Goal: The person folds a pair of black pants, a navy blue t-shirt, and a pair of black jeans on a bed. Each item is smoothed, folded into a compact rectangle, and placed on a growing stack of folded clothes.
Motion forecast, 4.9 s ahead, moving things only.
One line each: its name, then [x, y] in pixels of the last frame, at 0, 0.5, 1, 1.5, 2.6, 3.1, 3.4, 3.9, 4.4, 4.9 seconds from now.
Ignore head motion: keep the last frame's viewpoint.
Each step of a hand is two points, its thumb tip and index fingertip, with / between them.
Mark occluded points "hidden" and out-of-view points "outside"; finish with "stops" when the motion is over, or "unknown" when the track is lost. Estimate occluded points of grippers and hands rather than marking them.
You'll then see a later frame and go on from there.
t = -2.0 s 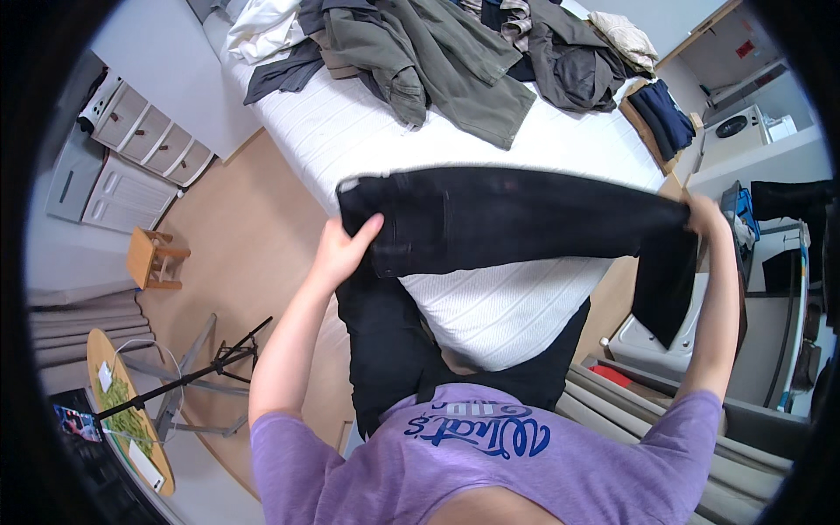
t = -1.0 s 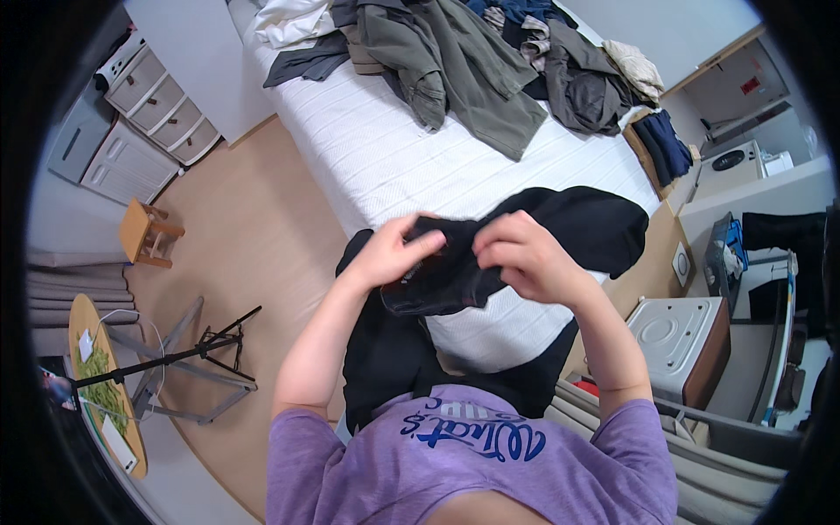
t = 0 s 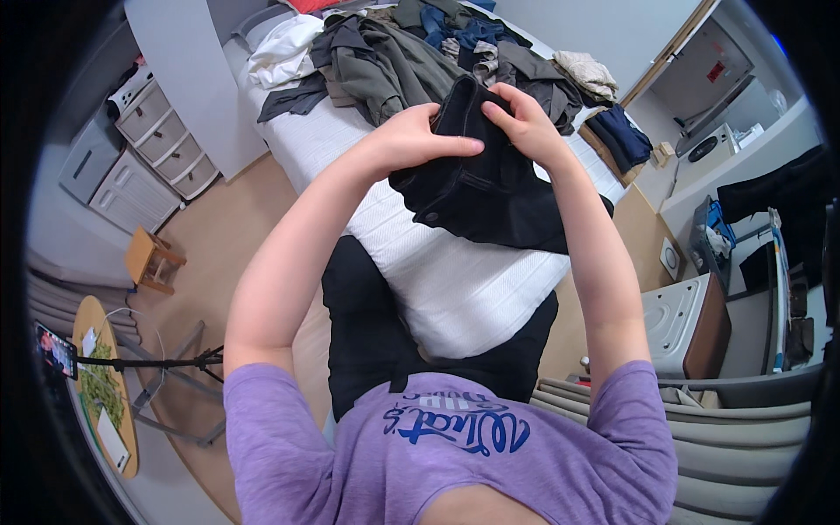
black jeans: [512, 203] [497, 230] [480, 226] [542, 219] [476, 215] [486, 222] [469, 217] [520, 200] [477, 215] [488, 227]
left hand: [476, 144]/[462, 131] [332, 221]/[336, 226] [364, 278]/[371, 249] [368, 196]/[375, 173] [255, 153]/[286, 127] [258, 129]/[291, 109] [255, 111]/[302, 89] [231, 85]/[286, 58] [141, 47]/[187, 4] [224, 129]/[220, 105]
right hand: [481, 104]/[477, 104] [409, 267]/[403, 222] [406, 270]/[400, 250] [454, 228]/[454, 201] [597, 230]/[594, 220] [569, 273]/[575, 271] [533, 259]/[530, 265] [567, 258]/[578, 243] [526, 286]/[531, 276] [647, 288]/[638, 279]

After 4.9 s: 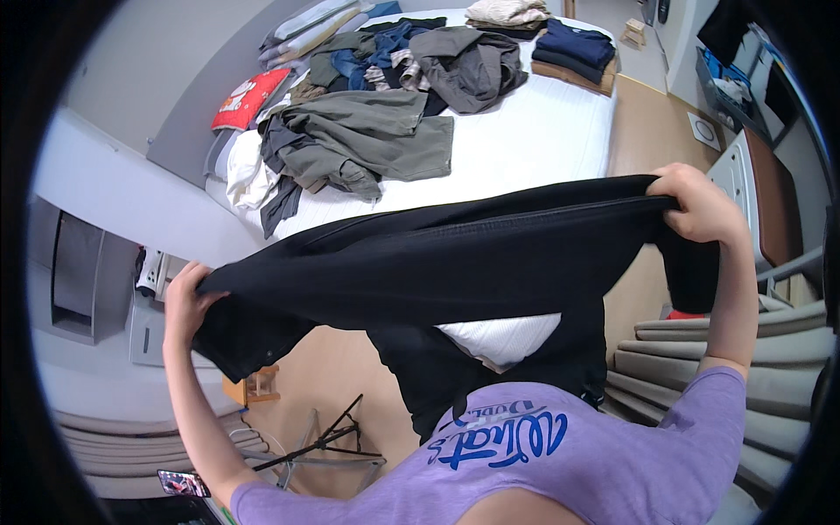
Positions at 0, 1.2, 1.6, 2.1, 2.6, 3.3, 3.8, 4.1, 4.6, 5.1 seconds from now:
black jeans: [433, 266] [468, 269] [494, 260] [500, 265] [483, 274] [440, 192] [519, 192] [525, 198] [482, 206] [461, 223]
left hand: [222, 292]/[208, 279] [378, 260]/[388, 252] [377, 240]/[374, 225] [375, 233]/[369, 230] [361, 236]/[354, 241] [202, 253]/[204, 266] [370, 161]/[356, 140] [422, 253]/[418, 220] [379, 258]/[372, 249] [366, 271]/[363, 263]
right hand: [663, 213]/[648, 208] [621, 267]/[621, 254] [645, 254]/[646, 245] [613, 238]/[611, 236] [592, 237]/[593, 237] [656, 103]/[664, 96] [702, 123]/[707, 125] [714, 141]/[721, 139] [465, 269]/[455, 237] [468, 276]/[443, 263]

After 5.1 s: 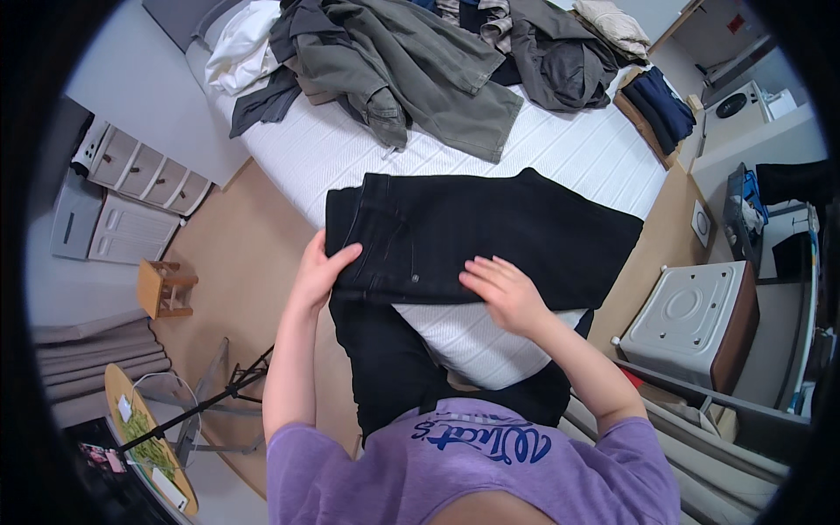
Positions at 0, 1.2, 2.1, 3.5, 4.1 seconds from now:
black jeans: [499, 236] [516, 262] [499, 262] [518, 256] [518, 258]
left hand: [357, 242]/[353, 224] [371, 281]/[369, 264] [359, 205]/[349, 200] [507, 196]/[509, 182] [498, 194]/[485, 184]
right hand: [480, 297]/[460, 273] [452, 259]/[444, 247] [483, 232]/[492, 201] [601, 252]/[611, 247] [614, 231]/[618, 223]

